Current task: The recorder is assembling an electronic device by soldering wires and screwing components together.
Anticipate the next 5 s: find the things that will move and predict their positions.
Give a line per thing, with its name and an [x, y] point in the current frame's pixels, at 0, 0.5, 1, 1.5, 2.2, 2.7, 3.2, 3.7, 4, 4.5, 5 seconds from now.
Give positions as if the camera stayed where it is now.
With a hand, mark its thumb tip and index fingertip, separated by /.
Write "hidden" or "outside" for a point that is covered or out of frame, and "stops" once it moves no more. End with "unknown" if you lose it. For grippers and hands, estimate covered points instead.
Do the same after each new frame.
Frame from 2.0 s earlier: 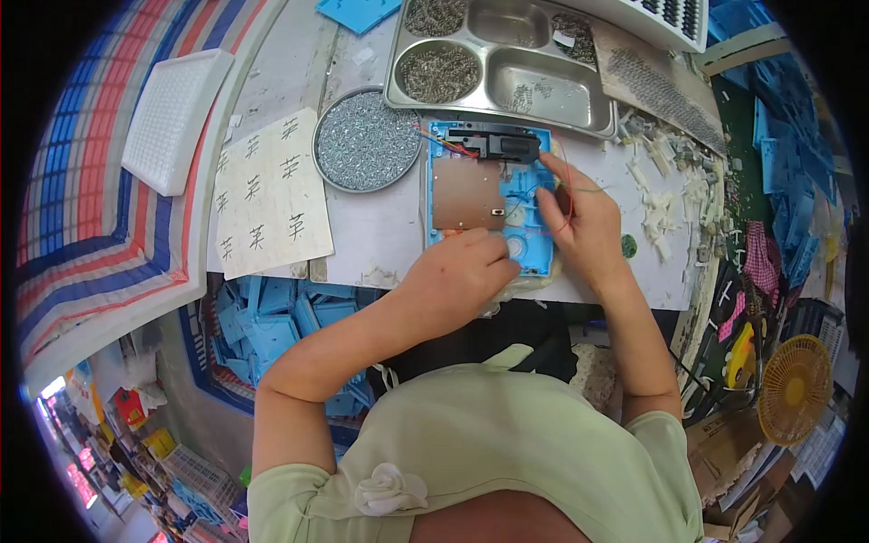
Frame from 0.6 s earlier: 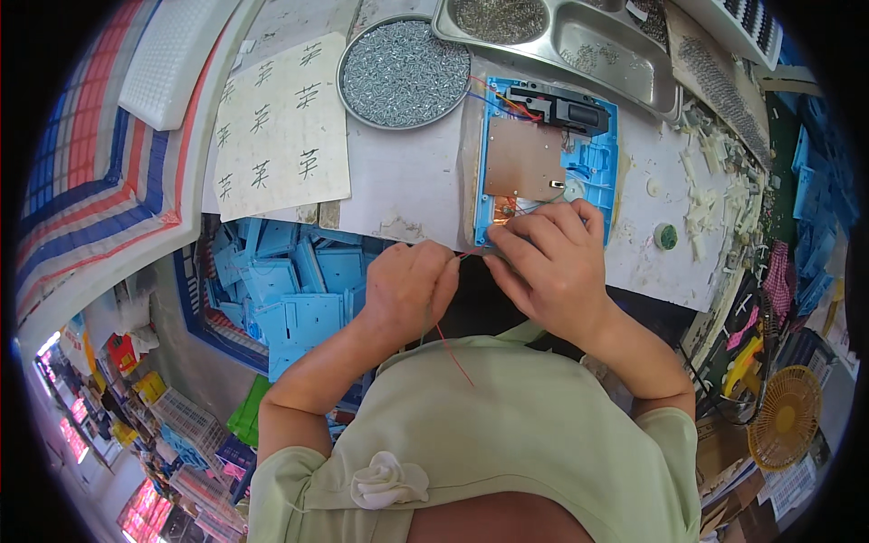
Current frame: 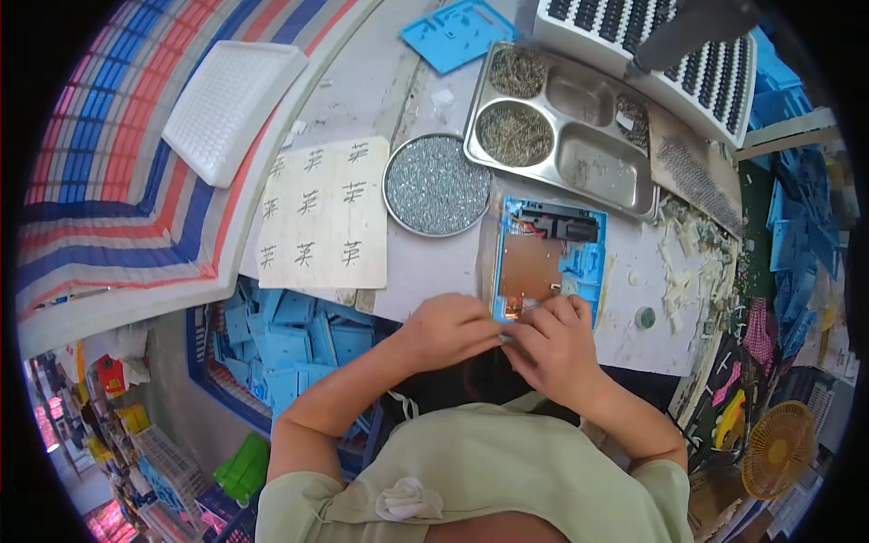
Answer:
white plastic lever: hidden hidden hidden hidden hidden hidden [695, 261] [692, 260] [678, 246] [673, 316] [656, 331]
red and green wires: [502, 330] [506, 328] [505, 321] [506, 317] [506, 322] [507, 320] [494, 347] stops
left hand: [492, 343]/[497, 329] [488, 346]/[494, 335] [483, 339]/[493, 330] [485, 333]/[498, 323] [489, 334]/[502, 326] [492, 338]/[502, 323] [599, 151]/[596, 149] [591, 153]/[585, 138] [600, 161]/[591, 152] [625, 172]/[626, 163] [593, 302]/[598, 295]
right hand: [511, 350]/[512, 329] [609, 87]/[609, 75] [733, 130]/[735, 121] [721, 115]/[726, 112] [576, 321]/[580, 308] [646, 280]/[653, 264] [690, 272]/[694, 250] [673, 254]/[677, 249] [660, 240]/[667, 238] [653, 308]/[661, 306] [639, 333]/[658, 311]

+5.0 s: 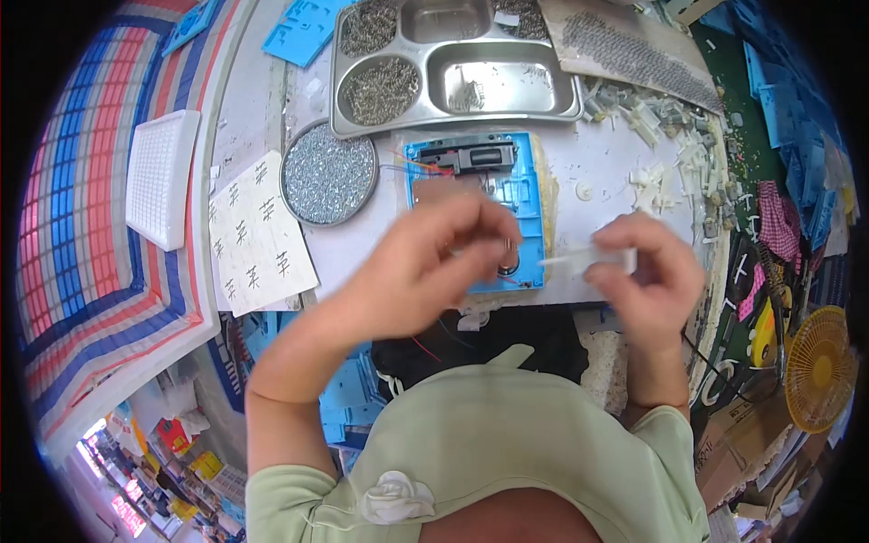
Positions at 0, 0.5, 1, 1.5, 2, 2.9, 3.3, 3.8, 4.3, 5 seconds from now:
white plastic lever: [597, 259] [523, 291] [621, 285] [535, 228] [507, 226] stops
small grey motor: hidden hidden hidden hidden hidden [712, 235] [607, 236] [637, 200] [677, 244] [623, 234]
left hand: [500, 242]/[512, 230] [497, 294]/[514, 288] [522, 228]/[517, 214] [474, 215]/[462, 213] [482, 219]/[469, 217] [474, 236]/[472, 225] [604, 254]/[576, 242] [616, 95]/[590, 93] [607, 68]/[593, 61] [521, 278]/[529, 267]
right hand: [581, 264]/[597, 229] [536, 300]/[542, 280] [632, 302]/[597, 261] [559, 242]/[552, 217] [528, 244]/[524, 220] [704, 234]/[714, 222] [610, 253]/[627, 211] [642, 221]/[655, 215] [663, 264]/[680, 222] [629, 244]/[617, 215]

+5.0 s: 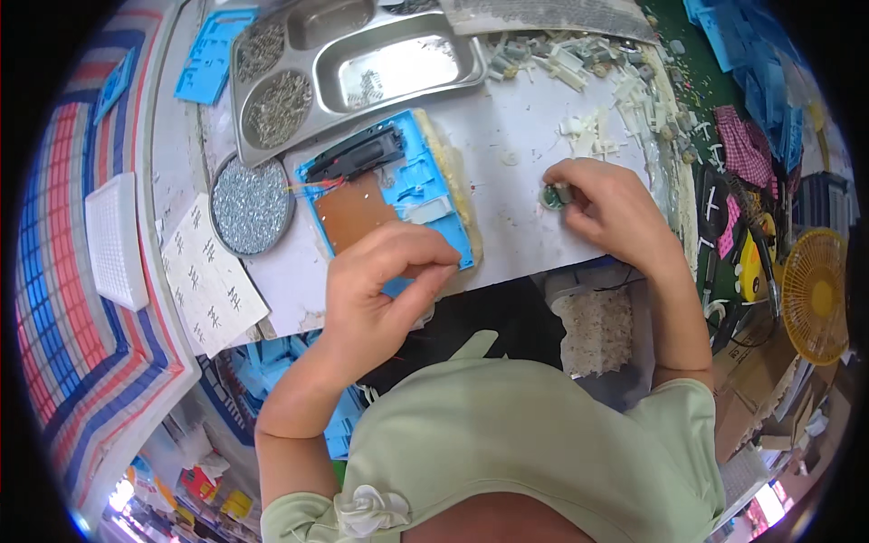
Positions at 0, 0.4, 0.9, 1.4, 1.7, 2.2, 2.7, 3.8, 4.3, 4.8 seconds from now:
small grey motor: [562, 193] [476, 247] [470, 254] [458, 273] [468, 257] [432, 177] [431, 166] hidden hidden [417, 175]
blue and orange wires: [301, 187] [301, 187] [301, 187] [301, 187] [301, 187] [301, 187] [338, 193] [330, 214] [341, 190] [364, 182]
left hand: [442, 269]/[447, 256] [449, 280]/[433, 249] [436, 275]/[429, 268] [437, 285]/[423, 276] [421, 268]/[406, 249] [418, 273]/[420, 256] [348, 226]/[343, 216] [342, 228]/[336, 225] [375, 213]/[357, 196] [374, 218]/[349, 197]
right hand: [572, 201]/[551, 173] [471, 279]/[447, 226] [470, 277]/[446, 228] [468, 282]/[448, 275] [484, 268]/[468, 253] [443, 191]/[430, 165] [445, 177]/[428, 155] [371, 184]/[353, 178] [380, 189]/[361, 184] [413, 173]/[403, 161]

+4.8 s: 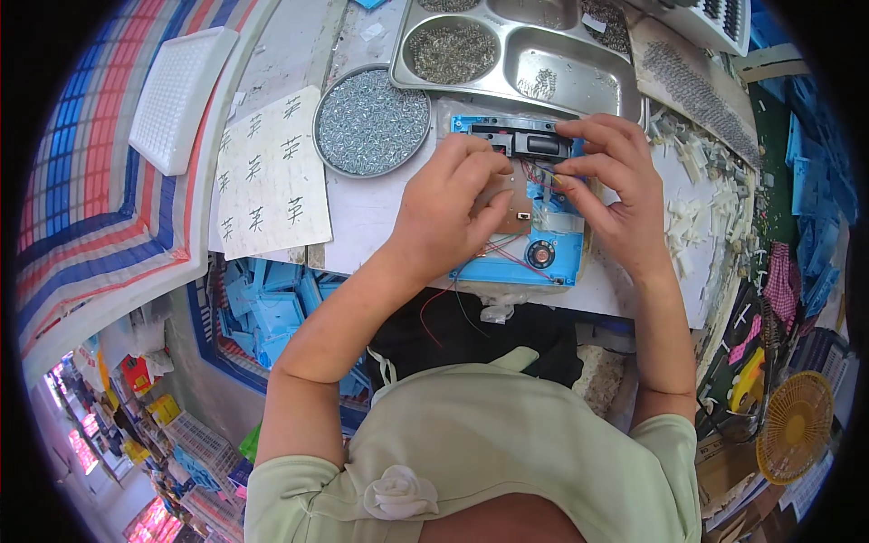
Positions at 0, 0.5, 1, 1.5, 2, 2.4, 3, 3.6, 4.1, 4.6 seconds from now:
black soldering iron: hidden hidden hidden hidden hidden hidden [750, 409] [666, 284] [646, 273] [637, 273]
blue and orange wires: [535, 167] [536, 166] [512, 163] [542, 161] [569, 174] [562, 176] [568, 178] stops
left hand: [506, 201]/[500, 170] [517, 190]/[521, 180] [479, 177]/[482, 169] [538, 190]/[547, 157] [558, 181]/[566, 169] [539, 185]/[549, 179] [546, 186]/[552, 173] stops
right hand: [564, 182]/[566, 168] [562, 182]/[561, 167] [553, 175]/[555, 166] [558, 177]/[562, 161] [574, 184]/[583, 173] [728, 311]/[734, 307] [762, 419]/[768, 399] [653, 286]/[679, 262] [609, 266]/[644, 249] [602, 264]/[637, 250]

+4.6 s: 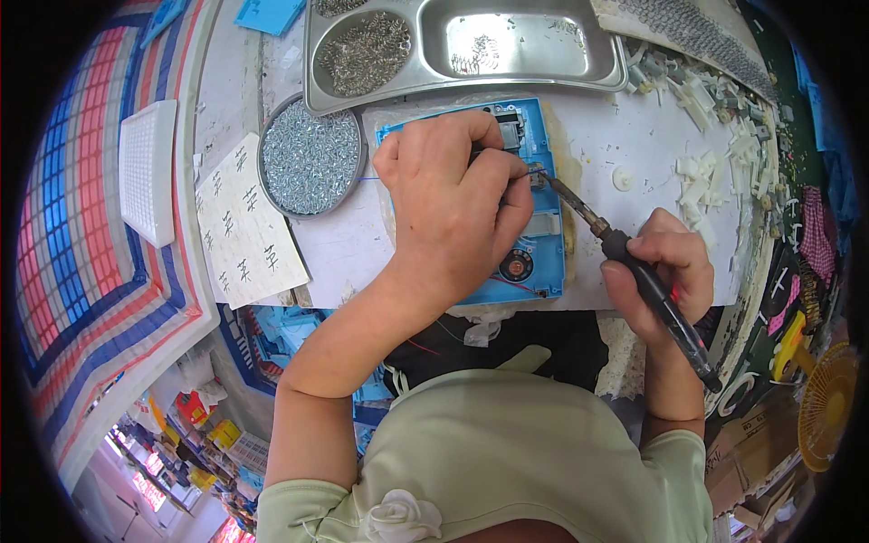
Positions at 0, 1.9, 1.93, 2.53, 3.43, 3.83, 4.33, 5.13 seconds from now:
black soldering iron: [638, 271] [660, 282] [660, 282] [657, 283] [637, 282] [647, 285] [655, 285] [666, 270]
blue and orange wires: [528, 171] [526, 172] [526, 172] [528, 173] [530, 184] [531, 184] [530, 183] [477, 175]
left hand: [511, 185]/[516, 171] [506, 183]/[513, 169] [507, 183]/[513, 168] [510, 191]/[522, 181] [512, 195]/[522, 185] [512, 193]/[522, 184] [513, 197]/[524, 181] [458, 211]/[470, 190]
right hand: [594, 264]/[635, 244] [617, 268]/[654, 255] [617, 268]/[654, 255] [615, 268]/[653, 256] [597, 272]/[629, 258] [606, 273]/[641, 257] [616, 274]/[650, 259] [635, 268]/[673, 252]

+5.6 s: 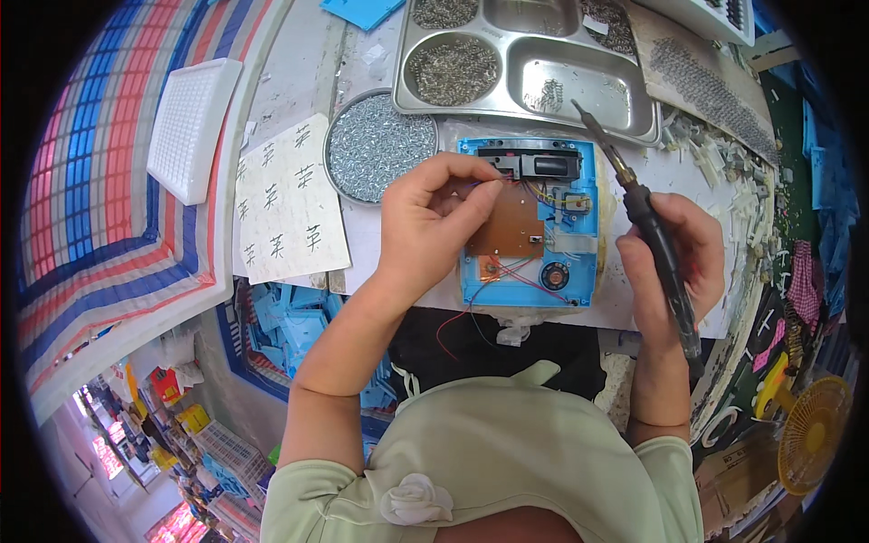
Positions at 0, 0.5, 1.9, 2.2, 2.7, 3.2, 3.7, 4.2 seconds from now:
black soldering iron: [652, 233] [592, 198] [658, 256] [636, 275] [628, 271] [625, 268] [623, 269] [632, 269]
blue and orange wires: [520, 183] [536, 185] stops
left hand: [497, 195]/[496, 181] [516, 191]/[519, 176] [525, 196]/[518, 189] stops
right hand: [612, 246]/[651, 199] [552, 195]/[566, 131] [631, 256]/[660, 216] [614, 274]/[636, 242] [606, 271]/[625, 240] [601, 264]/[620, 235] [598, 269]/[610, 248] [606, 262]/[619, 238]

